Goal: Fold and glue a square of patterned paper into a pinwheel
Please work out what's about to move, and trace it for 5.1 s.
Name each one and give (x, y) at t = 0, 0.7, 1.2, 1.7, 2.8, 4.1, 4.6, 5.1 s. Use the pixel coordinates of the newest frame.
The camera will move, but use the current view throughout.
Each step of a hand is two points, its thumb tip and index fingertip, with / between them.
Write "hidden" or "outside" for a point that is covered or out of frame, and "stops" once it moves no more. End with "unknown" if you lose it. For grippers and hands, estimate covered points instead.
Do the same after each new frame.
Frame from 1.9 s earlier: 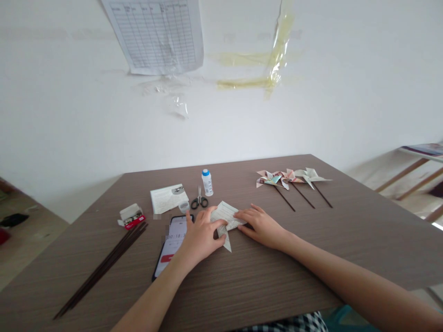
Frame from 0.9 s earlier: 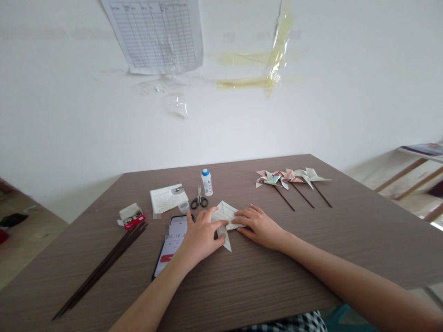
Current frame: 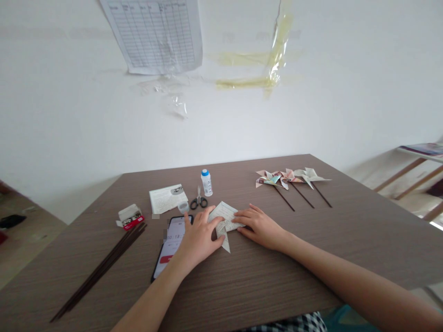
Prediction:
glue bottle with blue top: (206, 183) (206, 183) (206, 183) (206, 183) (206, 183) (205, 183) (209, 183) (233, 185)
left hand: (219, 236)/(224, 222) (219, 235)/(223, 224) (213, 229)/(218, 217) (216, 224)/(221, 213) (221, 232)/(225, 228) (215, 233)/(213, 221) stops
right hand: (239, 228)/(230, 223) (238, 228)/(230, 222) (243, 218)/(236, 220) (240, 226)/(230, 222) (241, 228)/(232, 224) (205, 189)/(203, 176) (206, 187)/(207, 181) (228, 186)/(229, 175)

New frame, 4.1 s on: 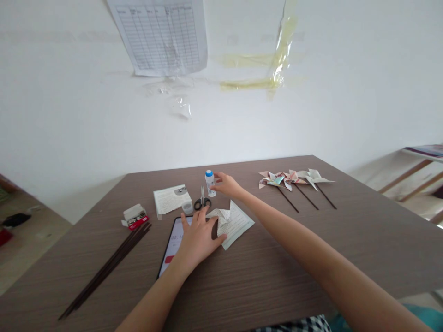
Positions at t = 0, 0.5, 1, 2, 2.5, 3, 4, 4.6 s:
glue bottle with blue top: (210, 184) (214, 183) (239, 185) (247, 197) (237, 206) (236, 209) (252, 199) (248, 200)
right hand: (210, 189)/(208, 176) (211, 188)/(212, 181) (233, 187)/(234, 175) (237, 206)/(238, 205) (232, 217)/(238, 216) (231, 223)/(237, 218) (242, 208)/(240, 197) (248, 204)/(239, 193)

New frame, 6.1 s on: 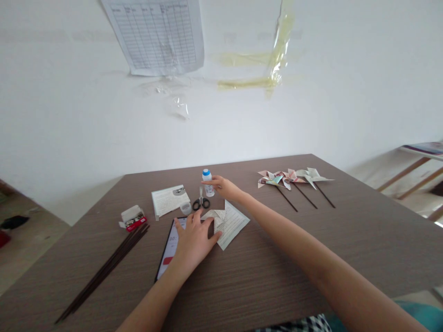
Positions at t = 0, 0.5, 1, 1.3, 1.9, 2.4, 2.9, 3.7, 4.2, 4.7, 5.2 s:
right hand: (214, 187)/(200, 184) (214, 196)/(205, 191) (235, 228)/(228, 232) (234, 245)/(233, 242) (237, 236)/(231, 238) (233, 231)/(231, 234) (230, 224)/(228, 228) (230, 226)/(227, 231) (227, 228)/(224, 228) stops

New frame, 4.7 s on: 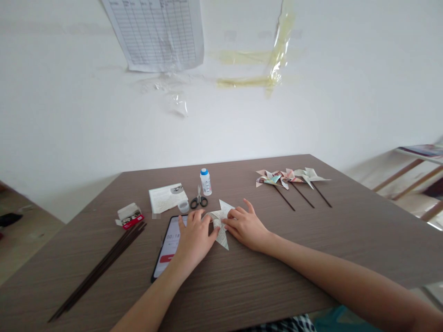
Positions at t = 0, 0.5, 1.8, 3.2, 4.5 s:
left hand: (213, 227)/(212, 223) (213, 227)/(212, 222) (214, 227)/(221, 220) (215, 223)/(222, 219) (217, 227)/(223, 224)

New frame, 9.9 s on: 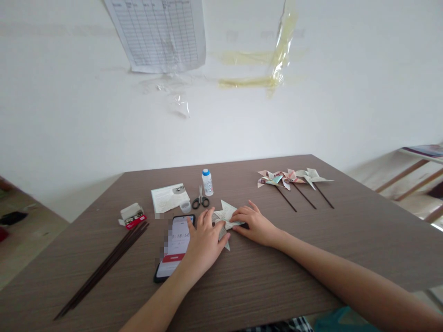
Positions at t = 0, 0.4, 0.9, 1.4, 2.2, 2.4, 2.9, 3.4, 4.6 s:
left hand: (222, 233)/(225, 225) (223, 234)/(224, 220) (224, 230)/(227, 223) (224, 232)/(227, 223) (221, 232)/(224, 222) (221, 233)/(224, 223) (221, 233)/(225, 221) (221, 232)/(226, 224) (212, 231)/(220, 219)
right hand: (233, 226)/(228, 225) (233, 227)/(228, 224) (234, 226)/(228, 224) (234, 228)/(229, 225) (235, 228)/(229, 226) (234, 228)/(228, 226) (234, 228)/(229, 226) (234, 228)/(229, 226) (220, 195)/(217, 180)

